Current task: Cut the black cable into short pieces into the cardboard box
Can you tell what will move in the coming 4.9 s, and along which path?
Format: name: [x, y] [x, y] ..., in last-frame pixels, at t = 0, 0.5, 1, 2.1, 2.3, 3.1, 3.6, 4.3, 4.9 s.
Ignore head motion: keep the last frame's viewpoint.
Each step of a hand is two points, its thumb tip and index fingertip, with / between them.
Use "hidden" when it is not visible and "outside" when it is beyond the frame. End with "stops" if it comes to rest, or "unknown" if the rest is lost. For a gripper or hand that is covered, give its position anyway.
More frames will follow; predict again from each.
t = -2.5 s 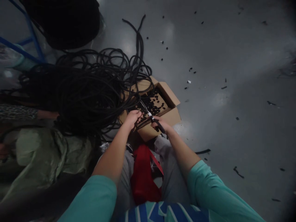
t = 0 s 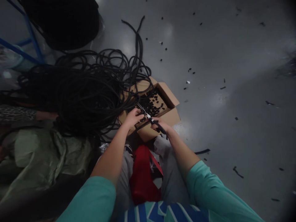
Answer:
black-handled scissors: [149, 117] [149, 117] [155, 114] [148, 117] [148, 117] [149, 119] [148, 118] [149, 117] [152, 117]
right hand: [152, 128]/[147, 122] [153, 128]/[147, 123] [155, 123]/[151, 116] [152, 128]/[146, 118] [151, 129]/[146, 119] [151, 129]/[145, 122] [151, 128]/[146, 123] [152, 129]/[147, 122] [154, 128]/[148, 119]

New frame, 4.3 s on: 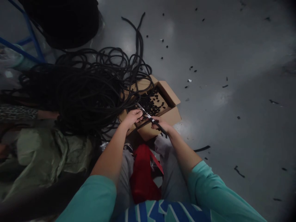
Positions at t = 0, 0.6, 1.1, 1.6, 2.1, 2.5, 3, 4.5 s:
left hand: [144, 113]/[143, 116] [142, 113]/[141, 110] [145, 116]/[143, 115] [143, 115]/[142, 113] [143, 115]/[143, 116] [143, 112]/[142, 116] [143, 112]/[142, 113] [144, 115]/[141, 112]

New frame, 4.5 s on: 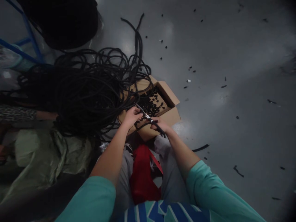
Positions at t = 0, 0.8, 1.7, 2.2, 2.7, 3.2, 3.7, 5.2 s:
left hand: [143, 115]/[141, 112] [142, 114]/[142, 115] [144, 112]/[143, 117] [146, 113]/[145, 120] [146, 113]/[144, 121] [143, 112]/[141, 119] [141, 112]/[142, 114] [144, 114]/[143, 115]

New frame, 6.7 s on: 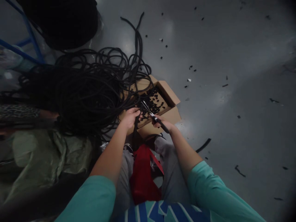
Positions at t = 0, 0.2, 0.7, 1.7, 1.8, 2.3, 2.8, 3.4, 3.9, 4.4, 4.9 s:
left hand: [142, 111]/[141, 111] [143, 111]/[141, 111] [145, 113]/[142, 114] [144, 114]/[143, 118] [144, 112]/[143, 117] [145, 116]/[145, 116] [145, 112]/[144, 117] [144, 112]/[144, 116] [143, 110]/[143, 113] [144, 113]/[143, 114] [142, 113]/[141, 115]

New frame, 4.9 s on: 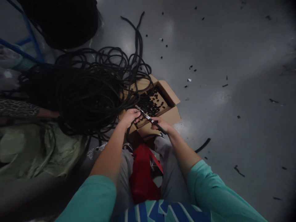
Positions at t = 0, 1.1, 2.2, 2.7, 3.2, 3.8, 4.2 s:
black cable length: [131, 125] [136, 123] [135, 123] [136, 124] [137, 123] [137, 123] [136, 121]

